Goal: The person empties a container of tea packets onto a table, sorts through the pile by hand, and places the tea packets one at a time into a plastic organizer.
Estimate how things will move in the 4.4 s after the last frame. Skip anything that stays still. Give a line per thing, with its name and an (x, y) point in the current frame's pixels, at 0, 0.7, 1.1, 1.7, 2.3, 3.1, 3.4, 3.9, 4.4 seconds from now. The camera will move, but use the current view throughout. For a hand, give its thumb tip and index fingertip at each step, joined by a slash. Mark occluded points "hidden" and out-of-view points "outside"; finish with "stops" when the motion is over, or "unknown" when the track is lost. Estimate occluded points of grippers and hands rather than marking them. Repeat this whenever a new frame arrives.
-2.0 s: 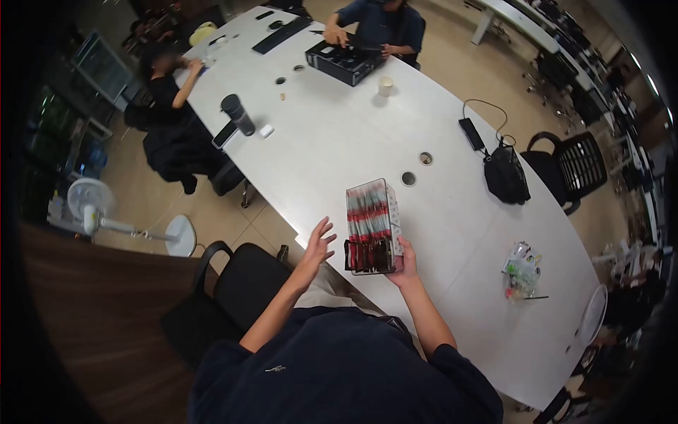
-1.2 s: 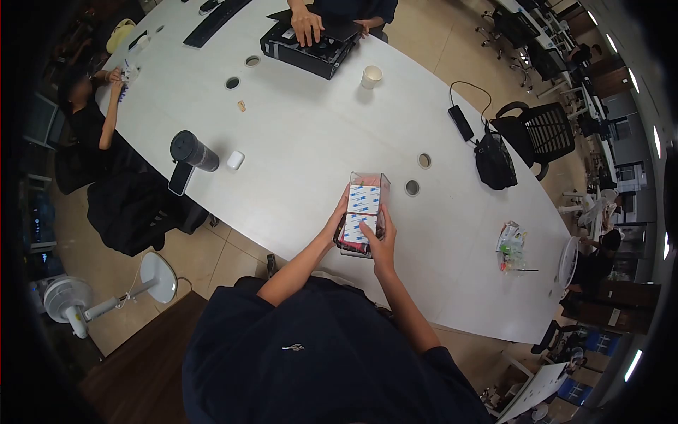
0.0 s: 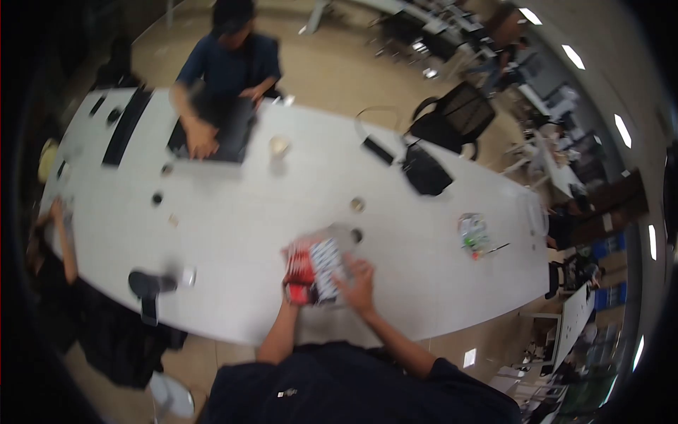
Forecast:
clear plastic organizer box: (326, 267) (395, 287) (395, 295) (395, 293) (388, 286) stops
pile of red, pink and black tea packets: (308, 272) (291, 260) (290, 260) (291, 260) (279, 252) (285, 262) stops
left hand: (304, 272)/(308, 257) (297, 280)/(294, 269) (322, 327)/(332, 300) (308, 286)/(304, 268) (274, 267)/(254, 239) (285, 259)/(277, 242) (273, 253)/(271, 251) (293, 327)/(291, 294) (290, 308)/(290, 294)
right hand: (335, 277)/(349, 255) (414, 292)/(404, 285) (411, 297)/(401, 294) (406, 294)/(408, 292) (300, 259)/(308, 227) (302, 260)/(301, 249) (314, 254)/(306, 257) (326, 314)/(335, 283) (322, 285)/(326, 292)

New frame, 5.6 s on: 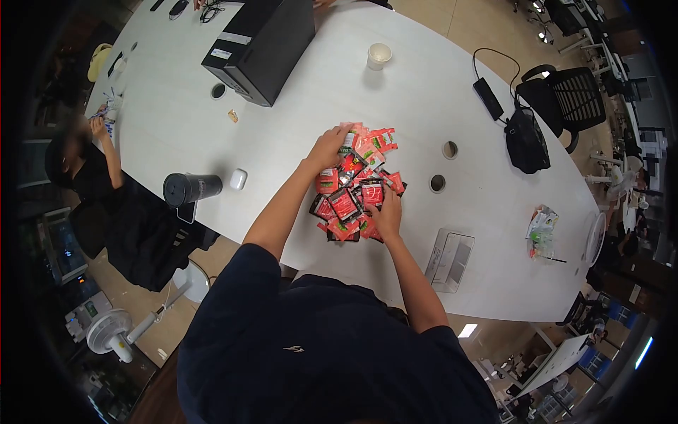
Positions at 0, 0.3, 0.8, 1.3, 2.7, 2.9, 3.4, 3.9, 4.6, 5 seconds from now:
pile of red, pink and black tea packets: (357, 183) (356, 184) (350, 184) (348, 185) (349, 196) (348, 199) (344, 192) (345, 188) (355, 179) (354, 176)
left hand: (341, 161)/(352, 128) (343, 165)/(341, 139) (354, 229)/(363, 194) unknown
right hand: (367, 207)/(385, 185) (375, 200)/(383, 189) (383, 173)/(386, 162) (360, 166)/(370, 143) (386, 201)/(397, 177) (380, 205)/(392, 189) (374, 225)/(390, 198) (349, 238)/(381, 213) (380, 219)/(378, 210) (378, 258)/(378, 248)

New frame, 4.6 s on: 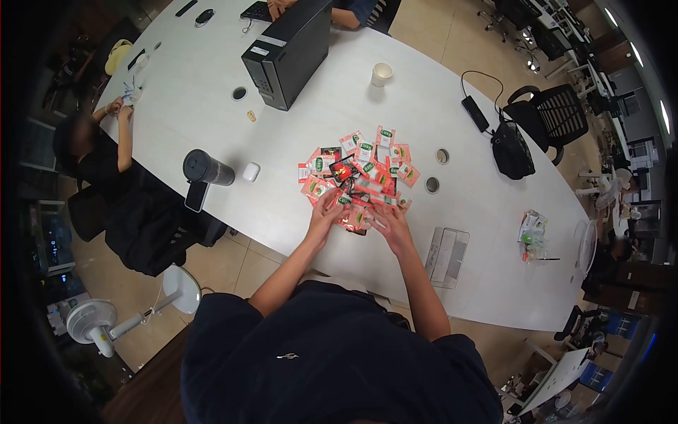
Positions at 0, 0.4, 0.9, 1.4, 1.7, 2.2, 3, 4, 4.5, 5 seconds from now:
red Cozy tea packet: hidden (354, 221) (346, 226) (341, 228) (345, 220) (347, 201) stops
left hand: (341, 207)/(337, 191) (325, 243)/(322, 228) (341, 255)/(348, 238) (350, 240)/(336, 219) (357, 233)/(340, 213) (293, 263)/(287, 254) (251, 324)/(229, 314) unknown
right hand: (383, 207)/(380, 203) (380, 251)/(379, 245) (375, 267)/(373, 260) (384, 276)/(381, 268) (386, 282)/(382, 275) (384, 314)/(382, 314) (351, 337)/(352, 337) unknown

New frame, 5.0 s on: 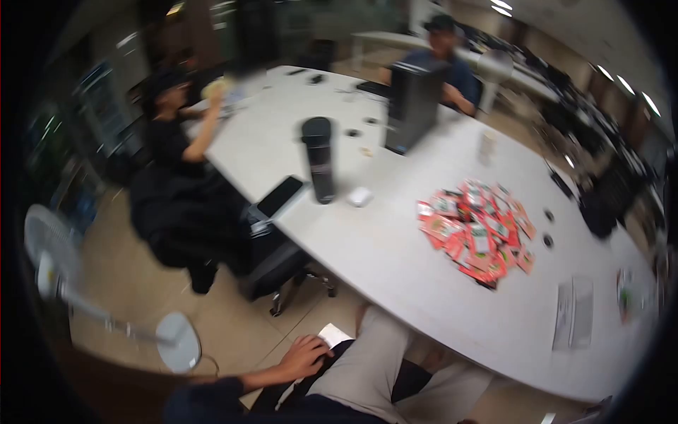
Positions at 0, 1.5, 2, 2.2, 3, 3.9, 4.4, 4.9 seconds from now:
clear plastic organizer box: (573, 314) (572, 316) (572, 315) (562, 306) (535, 300) (543, 296) stops
red Cozy tea packet: (480, 240) (480, 240) (480, 240) (480, 240) (480, 240) (473, 240) (474, 282) (466, 289)
left hand: (322, 361)/(330, 356) (327, 331)/(341, 322) (321, 334)/(334, 326) (323, 334)/(337, 328) (445, 243)/(455, 217) (438, 219)/(439, 204) (429, 214)/(431, 198) (431, 221)/(438, 210)
right hand: (457, 423)/(461, 422) (575, 295)/(595, 276) (564, 312)/(590, 277) (555, 317)/(576, 272) (525, 316)/(541, 267) (465, 252)/(477, 224) (466, 289)/(479, 268) (460, 294)/(466, 284)

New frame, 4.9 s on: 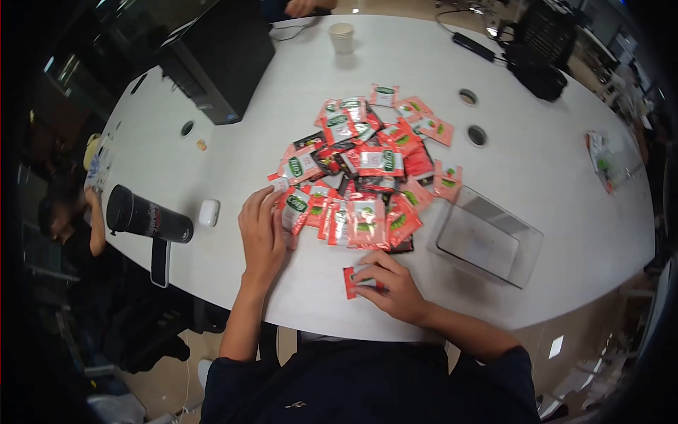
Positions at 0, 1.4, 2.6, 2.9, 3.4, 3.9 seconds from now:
clear plastic organizer box: (488, 236) (475, 251) stops
red Cozy tea packet: (361, 280) (446, 217) stops
red Cozy tea packet: hidden hidden hidden (329, 218) (334, 307) (413, 302)
red Cozy tea packet: hidden hidden hidden hidden (326, 311) (354, 319)
left hand: (278, 214)/(279, 193) (422, 277)/(422, 270) (332, 232)/(332, 204) (322, 231)/(321, 213) (337, 318)/(340, 300) (360, 325)/(358, 313)
right hand: (356, 290)/(357, 276) (451, 228)/(440, 198) (350, 315)/(342, 313) (352, 308)/(345, 302) (352, 307)/(357, 288) (441, 299)/(435, 299)

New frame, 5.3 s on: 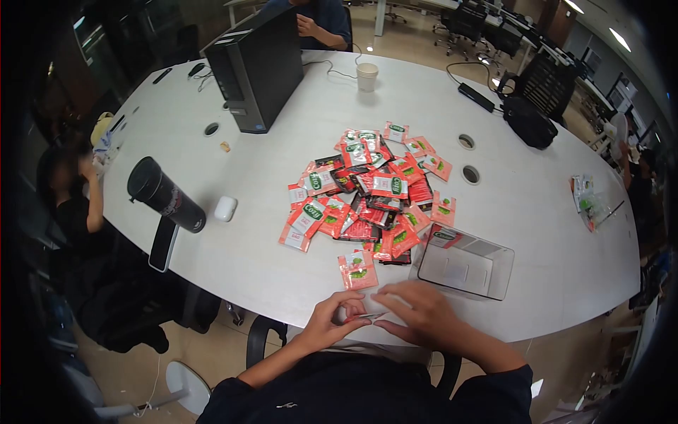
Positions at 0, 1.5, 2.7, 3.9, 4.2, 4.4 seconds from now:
red Cozy tea packet: (360, 316) (444, 238) stops
red Cozy tea packet: (355, 154) (353, 149) (501, 192) (482, 200) (443, 207) (419, 191)
red Cozy tea packet: (389, 185) (389, 185) (394, 187) (399, 182) (393, 229) (379, 214)
left hand: (367, 323)/(364, 298) (354, 164)/(347, 139) (405, 165)/(404, 150) (395, 152)/(402, 155) (381, 197)/(396, 196) (362, 189)/(388, 192)
right hand: (384, 321)/(379, 301) (451, 247)/(462, 220) (505, 196)/(505, 180) (487, 202)/(486, 187) (442, 207)/(444, 189) (441, 205)/(440, 189)

